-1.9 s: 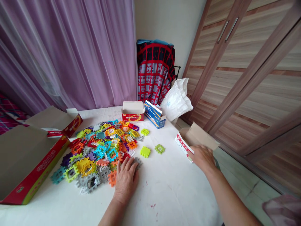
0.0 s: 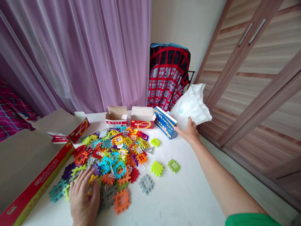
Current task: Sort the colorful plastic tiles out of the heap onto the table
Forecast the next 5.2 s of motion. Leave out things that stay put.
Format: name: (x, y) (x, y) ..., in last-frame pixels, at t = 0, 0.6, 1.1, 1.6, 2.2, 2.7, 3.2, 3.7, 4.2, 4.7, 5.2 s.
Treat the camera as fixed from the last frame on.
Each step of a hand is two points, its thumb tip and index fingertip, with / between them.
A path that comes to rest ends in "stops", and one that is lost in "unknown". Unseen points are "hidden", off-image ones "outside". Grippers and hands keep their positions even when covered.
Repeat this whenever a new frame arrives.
gray square tile: (146, 184) (146, 184) (146, 184) (146, 184) (146, 184) (146, 184) (169, 152) (171, 148) stops
left hand: (96, 179)/(96, 170) (95, 182)/(93, 173) (96, 184)/(95, 175) (92, 193)/(91, 184) (78, 198)/(76, 184) (79, 194)/(77, 182) stops
right hand: (173, 126)/(187, 116) (173, 128)/(174, 121) (183, 140)/(183, 136) (174, 170)/(176, 161) (166, 176)/(164, 174) (147, 191)/(149, 185) (167, 156)/(169, 153) (169, 150)/(171, 149) (162, 164)/(163, 158) (158, 172)/(157, 162) (150, 166)/(153, 159)

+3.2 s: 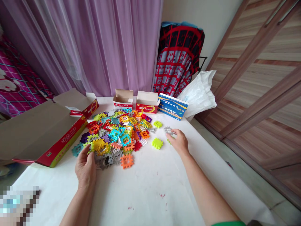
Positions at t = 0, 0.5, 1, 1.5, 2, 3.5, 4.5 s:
right hand: (167, 134)/(170, 132) (170, 132)/(172, 131) (162, 141)/(163, 136) (158, 146)/(158, 139) (151, 141)/(154, 136) (157, 151)/(158, 145) (152, 143)/(154, 140)

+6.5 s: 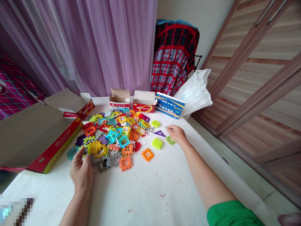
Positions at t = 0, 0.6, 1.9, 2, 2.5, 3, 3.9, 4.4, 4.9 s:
turquoise frame tile: (123, 141) (123, 141) (168, 152) (168, 152) (168, 153) hidden hidden hidden hidden
turquoise frame tile: (119, 131) (119, 131) (119, 131) (119, 131) (118, 133) (130, 130) (168, 151) stops
right hand: (167, 129)/(166, 130) (128, 143)/(128, 140) (170, 156)/(170, 153) (169, 154)/(169, 151) (123, 137)/(119, 134) (135, 130)/(132, 130) (174, 152)/(172, 149) (168, 154)/(170, 150) (169, 153)/(171, 151)

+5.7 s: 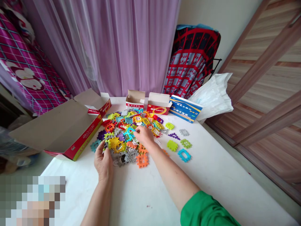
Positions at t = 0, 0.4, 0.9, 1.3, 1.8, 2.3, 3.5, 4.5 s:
turquoise frame tile: (130, 133) (133, 149) (145, 158) (186, 154) (185, 153) stops
salmon orange square tile: (142, 149) (142, 149) (142, 149) (142, 149) (142, 149) (142, 149) (179, 142) (196, 142)
left hand: (108, 148)/(104, 142) (128, 146)/(131, 154) (139, 154)/(140, 161) (106, 145)/(109, 144) (105, 145)/(107, 143) (104, 146)/(104, 144) (106, 147)/(104, 144) (108, 147)/(105, 143)
right hand: (136, 132)/(135, 132) (140, 152)/(136, 153) (147, 163)/(145, 155) (187, 157)/(192, 150) (184, 157)/(189, 150) (184, 157)/(188, 151) (179, 146)/(183, 141) (196, 145)/(199, 143)

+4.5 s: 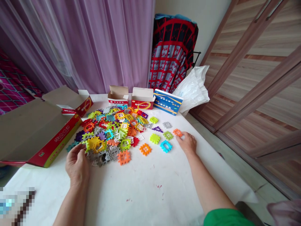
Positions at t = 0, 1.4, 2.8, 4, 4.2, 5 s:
salmon orange square tile: (124, 158) (124, 158) (177, 131) stops
right hand: (178, 136)/(180, 134) (167, 141)/(166, 140) (178, 135)/(179, 133) (179, 133)/(179, 132) (162, 132)/(160, 132) (140, 135)/(139, 134)

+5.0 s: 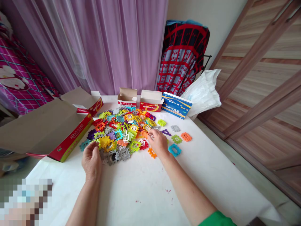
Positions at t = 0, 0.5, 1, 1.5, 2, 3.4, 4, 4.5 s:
solid salmon orange tile: (145, 134) (140, 148) (146, 144) (186, 126) (183, 127) stops
yellow square tile: hidden hidden hidden hidden hidden (141, 119) (190, 140) (187, 148)
right hand: (149, 136)/(147, 135) (146, 153)/(145, 150) (146, 148)/(147, 144) (185, 128)/(187, 127) (184, 127)/(184, 128) (139, 123)/(141, 118) (188, 143)/(192, 139) (187, 151)/(189, 145)

